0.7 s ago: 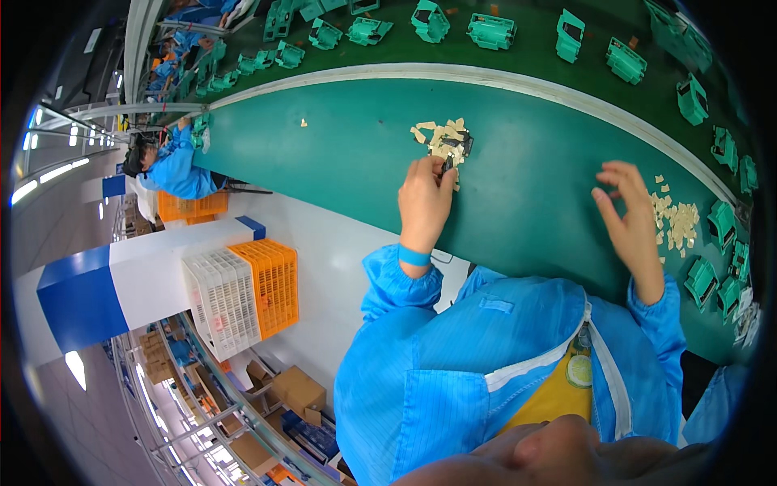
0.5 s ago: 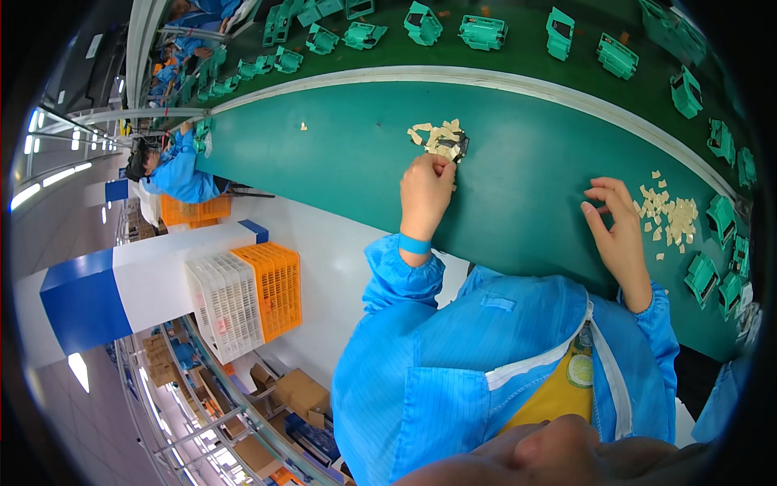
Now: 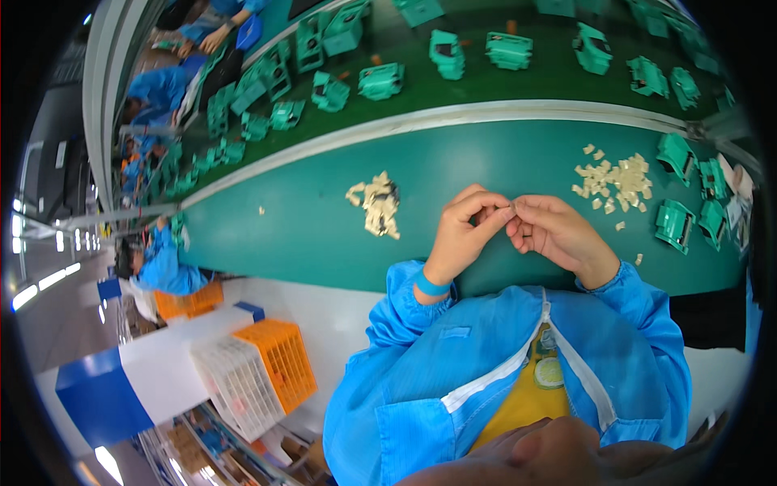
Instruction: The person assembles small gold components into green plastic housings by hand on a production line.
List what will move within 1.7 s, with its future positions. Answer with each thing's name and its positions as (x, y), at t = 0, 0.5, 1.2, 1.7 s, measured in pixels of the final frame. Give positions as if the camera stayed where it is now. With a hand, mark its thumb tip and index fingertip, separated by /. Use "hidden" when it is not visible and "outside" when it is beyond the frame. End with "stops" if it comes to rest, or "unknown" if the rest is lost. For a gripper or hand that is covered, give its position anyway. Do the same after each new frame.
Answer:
small dark part with yellowish tape backing: (511, 204) (555, 168) (557, 182) (566, 185)
left hand: (507, 215)/(507, 209) (550, 171)/(549, 163) (550, 185)/(551, 178) (557, 185)/(558, 180)
right hand: (520, 202)/(506, 215) (568, 172)/(563, 171) (564, 186)/(562, 182) (569, 190)/(565, 187)

